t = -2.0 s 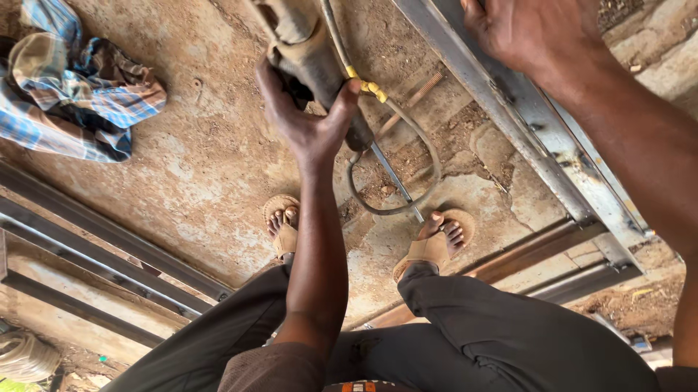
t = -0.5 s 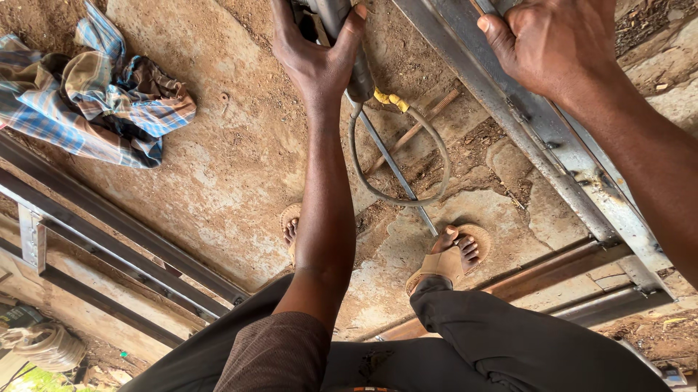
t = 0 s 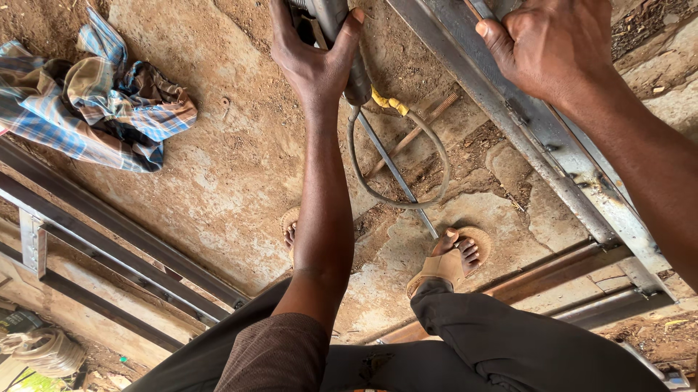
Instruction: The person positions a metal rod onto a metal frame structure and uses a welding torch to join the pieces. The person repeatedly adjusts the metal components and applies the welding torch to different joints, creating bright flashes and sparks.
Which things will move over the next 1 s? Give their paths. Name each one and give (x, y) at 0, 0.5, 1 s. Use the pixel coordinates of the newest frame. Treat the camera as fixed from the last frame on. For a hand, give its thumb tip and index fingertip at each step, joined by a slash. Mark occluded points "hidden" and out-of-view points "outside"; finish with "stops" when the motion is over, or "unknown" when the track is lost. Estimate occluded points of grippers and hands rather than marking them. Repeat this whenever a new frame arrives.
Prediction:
left hand: (355, 18)/outside (347, 22)/outside (350, 24)/(316, 5)

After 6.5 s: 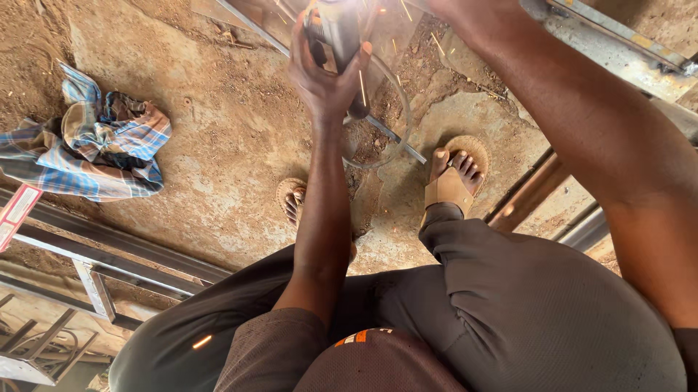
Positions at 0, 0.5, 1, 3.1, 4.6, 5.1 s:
welding electrode holder with cable: (340, 41) (317, 44) (339, 42) (670, 139) outside (680, 92)
left hand: (363, 44)/(305, 13) (343, 52)/(273, 31) (368, 61)/(294, 21) unknown

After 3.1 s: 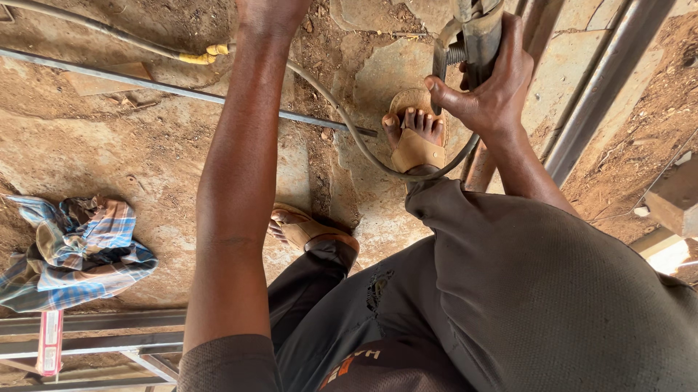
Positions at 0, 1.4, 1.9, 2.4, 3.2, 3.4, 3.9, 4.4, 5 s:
welding electrode holder with cable: (480, 38) (533, 30) (304, 60) (66, 121) (345, 255) (375, 235) (487, 171) (548, 213) (453, 224)
thin metal rod: (153, 86) (153, 86) (153, 86) (153, 86) (270, 169) (236, 199) (84, 303) (103, 261) (264, 101)
right hand: (428, 84)/(488, 20) (469, 73)/(535, 17) (423, 57)/(370, 9) outside (390, 255)/(402, 212) (395, 245)/(417, 196) (473, 176)/(511, 151) (519, 198)/(545, 190) (442, 223)/(456, 232)

